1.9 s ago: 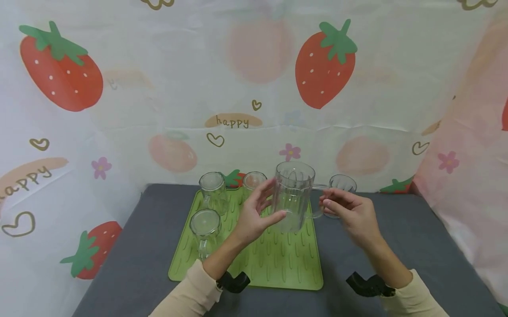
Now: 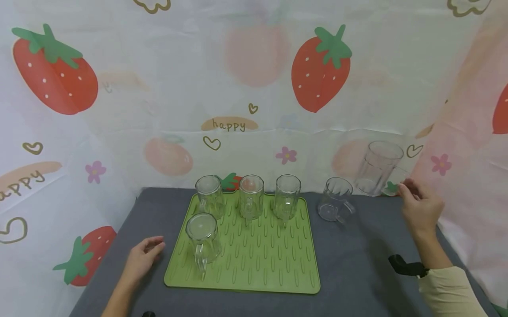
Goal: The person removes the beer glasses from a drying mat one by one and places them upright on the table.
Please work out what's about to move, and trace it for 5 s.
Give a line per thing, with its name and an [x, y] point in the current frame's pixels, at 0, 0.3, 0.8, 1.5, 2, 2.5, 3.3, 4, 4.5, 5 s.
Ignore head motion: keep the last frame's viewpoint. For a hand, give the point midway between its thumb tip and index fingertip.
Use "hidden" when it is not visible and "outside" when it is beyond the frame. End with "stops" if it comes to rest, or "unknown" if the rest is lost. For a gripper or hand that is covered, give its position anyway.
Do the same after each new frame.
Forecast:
clear glass beer mug: [379, 168] [378, 175] [374, 185] [369, 195] stops
left hand: [168, 234] [172, 240] [177, 246] stops
right hand: [388, 180] [386, 186] [379, 195] [373, 204] [368, 207] [368, 209] [371, 207] [354, 197] [304, 204] [254, 222]

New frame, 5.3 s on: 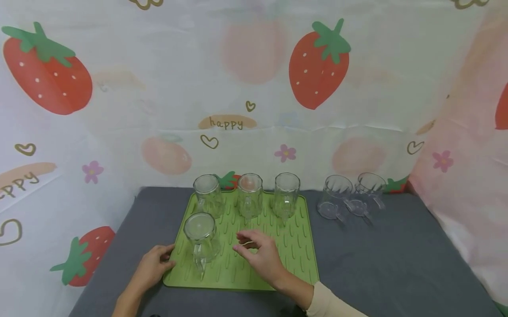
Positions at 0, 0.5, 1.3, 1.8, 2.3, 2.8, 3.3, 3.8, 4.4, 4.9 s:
right hand: [232, 235] [211, 248] [196, 255] [203, 254] [200, 259] [206, 252] [220, 239] [224, 238] [224, 241] [227, 237]

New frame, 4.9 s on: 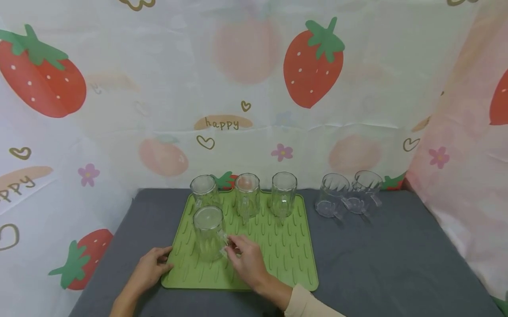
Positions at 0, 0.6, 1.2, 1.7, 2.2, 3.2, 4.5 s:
clear glass beer mug: [210, 233] [226, 224] [247, 215] [260, 204] [278, 194] [293, 180] [287, 180]
left hand: [176, 250] [177, 249] [177, 249] [177, 249] [177, 249] [176, 249] [197, 184]
right hand: [225, 238] [241, 227] [262, 219] [274, 212] [290, 203] [306, 195] [303, 197]

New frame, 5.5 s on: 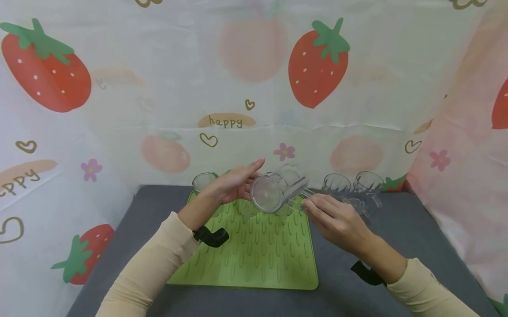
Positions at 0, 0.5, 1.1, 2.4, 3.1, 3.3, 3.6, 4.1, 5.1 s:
clear glass beer mug: [278, 188] [274, 195] [273, 197] [269, 195] [271, 202] [271, 203] stops
left hand: [262, 168] [269, 175] [272, 185] [255, 184] [257, 194] stops

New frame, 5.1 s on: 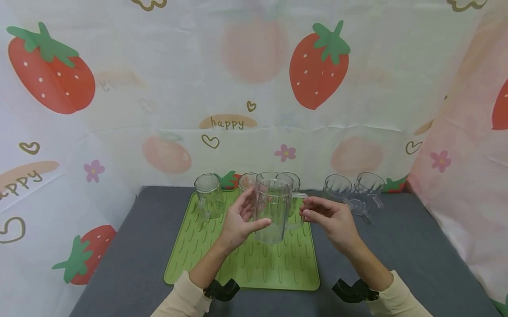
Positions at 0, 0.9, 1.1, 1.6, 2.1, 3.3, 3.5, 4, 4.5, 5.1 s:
clear glass beer mug: [273, 208] [275, 207] [278, 203] [310, 178] [349, 159] [404, 156] [410, 158] [418, 165] [414, 176] [398, 190]
left hand: [259, 198] [261, 197] [262, 196] [246, 202] [205, 211] [180, 246] [181, 250] [180, 256] stops
right hand: [296, 204] [299, 203] [303, 202] [332, 184] [364, 170] [410, 169] [417, 172] [423, 179] [415, 189] [401, 201]

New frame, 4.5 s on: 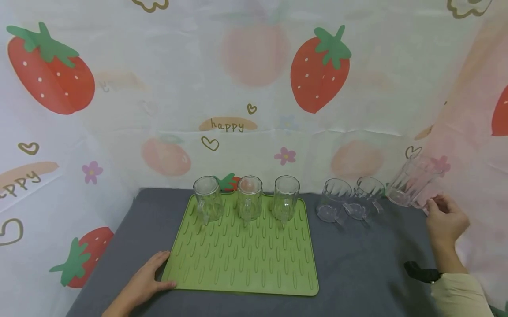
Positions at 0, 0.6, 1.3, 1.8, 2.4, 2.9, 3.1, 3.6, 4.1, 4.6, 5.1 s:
clear glass beer mug: [414, 180] [398, 195] [392, 203] stops
right hand: [415, 194] [401, 205] [392, 214] [387, 213] [388, 212] [390, 202] [381, 197] [343, 193] [310, 199] [289, 205] [280, 206]

